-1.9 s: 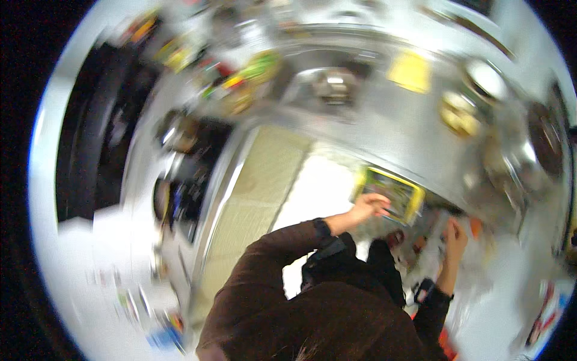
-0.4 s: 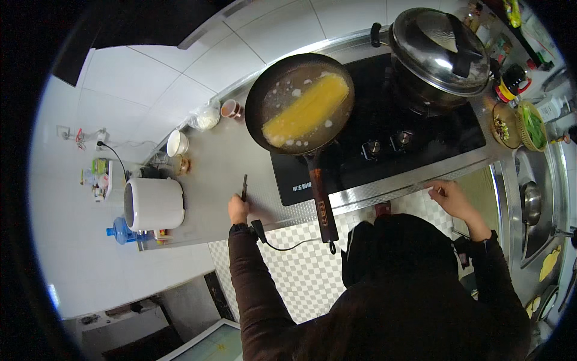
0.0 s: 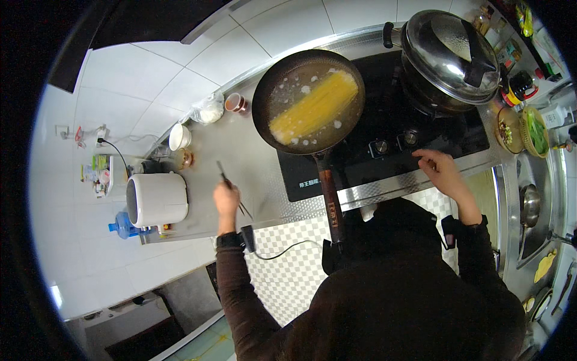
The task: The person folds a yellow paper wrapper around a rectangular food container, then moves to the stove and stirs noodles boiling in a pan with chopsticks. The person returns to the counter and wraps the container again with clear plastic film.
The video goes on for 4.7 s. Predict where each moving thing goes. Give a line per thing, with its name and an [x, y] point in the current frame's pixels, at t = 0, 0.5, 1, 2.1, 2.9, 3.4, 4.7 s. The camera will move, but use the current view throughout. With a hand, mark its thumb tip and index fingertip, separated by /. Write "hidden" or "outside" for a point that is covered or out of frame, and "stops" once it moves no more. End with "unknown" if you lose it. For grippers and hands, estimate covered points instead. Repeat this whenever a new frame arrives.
dark wooden chopsticks: [234, 190] [275, 132] [296, 84] [275, 116] [292, 82] [290, 101] [283, 92]
yellow noodles: [315, 107] [315, 107] [314, 93] [314, 109] [320, 104] [310, 109] [316, 109]
left hand: [232, 185]/[228, 186] [266, 133]/[272, 134] [289, 93]/[289, 92] [270, 107]/[274, 119] [275, 77]/[281, 83] [282, 102]/[286, 101] [277, 89]/[280, 93]

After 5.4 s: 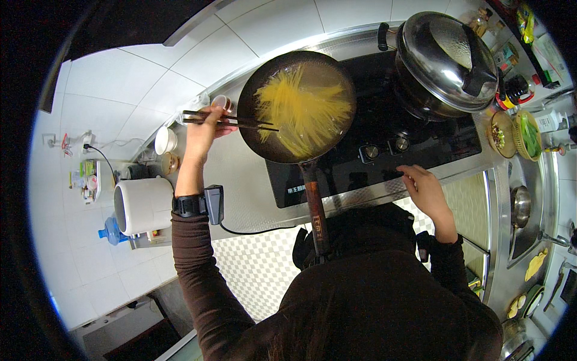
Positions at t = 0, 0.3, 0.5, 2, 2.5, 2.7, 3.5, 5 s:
dark wooden chopsticks: [230, 121] [246, 121] [262, 105] [243, 113] [272, 96] [294, 100] [253, 114] [236, 89]
left hand: [220, 107]/[225, 113] [233, 108]/[239, 110] [242, 98]/[250, 97] [246, 105]/[248, 108] [257, 86]/[266, 88] [287, 87]/[292, 91] [254, 100]/[256, 107] [232, 76]/[237, 85]

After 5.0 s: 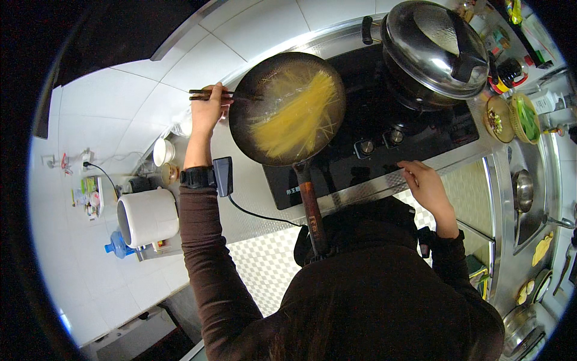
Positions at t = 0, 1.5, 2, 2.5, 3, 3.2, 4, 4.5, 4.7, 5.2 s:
dark wooden chopsticks: [226, 96] [220, 115] [235, 102] [228, 121] [241, 89] [271, 80] [235, 110] [225, 119] [216, 104] [269, 97]
left hand: [222, 84]/[227, 92] [222, 100]/[227, 104] [224, 89]/[232, 94] [230, 102]/[231, 113] [225, 79]/[232, 82] [262, 68]/[270, 73] [241, 99]/[241, 102] [225, 101]/[231, 104] [215, 88]/[219, 90] [270, 90]/[271, 90]

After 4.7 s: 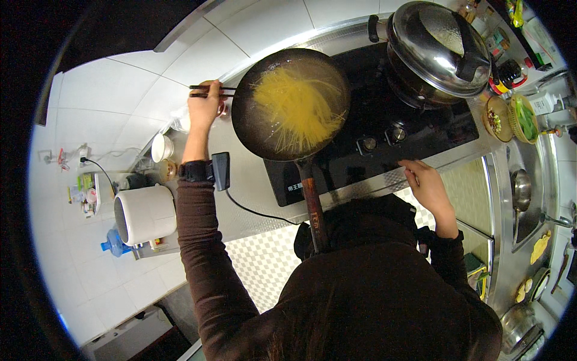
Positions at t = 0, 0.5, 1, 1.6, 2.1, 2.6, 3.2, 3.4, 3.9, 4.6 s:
dark wooden chopsticks: [225, 92] [274, 89] [284, 72] [226, 98] [245, 110] [239, 140] [206, 204] [237, 209] [456, 350] [456, 350]
yellow noodles: [297, 106] [302, 105] [298, 109] [293, 111] [297, 107] [294, 109] [288, 114] [288, 114] [288, 114] hidden
left hand: [218, 82]/[222, 84] [274, 85]/[274, 85] [277, 59]/[280, 63] [232, 81]/[235, 92] [238, 99]/[245, 104] [233, 128]/[239, 130] [205, 194]/[204, 197] [235, 201]/[231, 198] [225, 200]/[222, 204] [388, 219]/[381, 213]
right hand: [407, 171]/[402, 163] [411, 174]/[407, 164] [406, 173]/[400, 164] [409, 175]/[404, 166] [406, 176]/[401, 167] [401, 176]/[395, 168] [386, 177]/[379, 168] [388, 187]/[383, 178] [405, 246]/[405, 240] [458, 314]/[460, 310]

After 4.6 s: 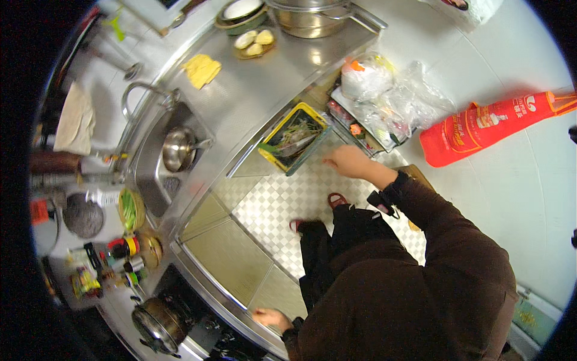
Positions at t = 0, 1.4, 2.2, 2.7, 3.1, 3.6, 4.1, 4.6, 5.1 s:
clear plastic bag: [408, 101] [283, 98] [265, 115] [278, 114] [283, 116] [277, 100] [286, 132] [265, 104] [273, 109]
left hand: [255, 308]/[255, 311] [238, 100]/[231, 96] [219, 145]/[210, 146] [240, 126]/[227, 119] [231, 126]/[231, 125] [232, 134]/[233, 133] [235, 135]/[225, 125] [214, 161]/[208, 155] [219, 116]/[212, 112]
right hand: [333, 164]/[327, 161] [315, 43]/[300, 26] [272, 55]/[271, 62] [269, 66]/[270, 76] [279, 57]/[279, 65] [293, 42]/[289, 44] [281, 66]/[281, 63] [286, 23]/[281, 20] [298, 59]/[284, 57]

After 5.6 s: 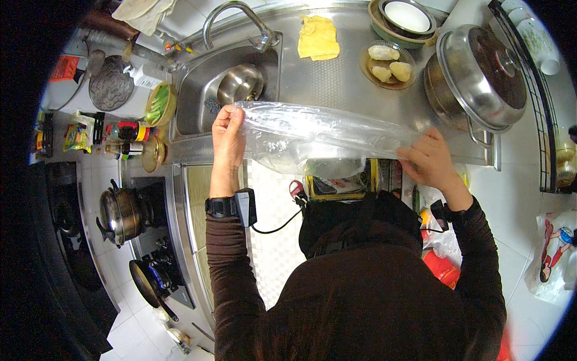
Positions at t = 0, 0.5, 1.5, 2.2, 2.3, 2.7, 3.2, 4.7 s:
clear plastic bag: [320, 135] [332, 133] [326, 114] [334, 106] [335, 107] [337, 108] [322, 111] [339, 112]
left hand: [237, 110]/[239, 111] [234, 114]/[238, 118] [259, 161]/[259, 151] [280, 152]/[279, 157] [283, 152]/[282, 161] [301, 159]/[298, 159] [313, 179]/[314, 179] [323, 175]/[324, 172]
right hand: [404, 158]/[400, 151] [433, 117]/[435, 117] [384, 159]/[381, 134] [399, 114]/[400, 107] [402, 108]/[404, 99] [328, 158]/[323, 166] [331, 139]/[326, 141] [395, 110]/[384, 107]

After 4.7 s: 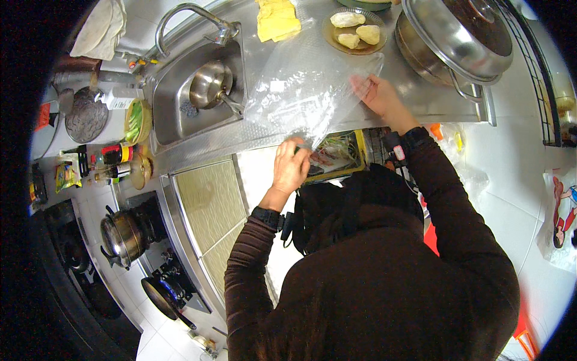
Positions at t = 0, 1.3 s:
right hand: [371, 76]/[359, 75] [369, 83]/[370, 70]

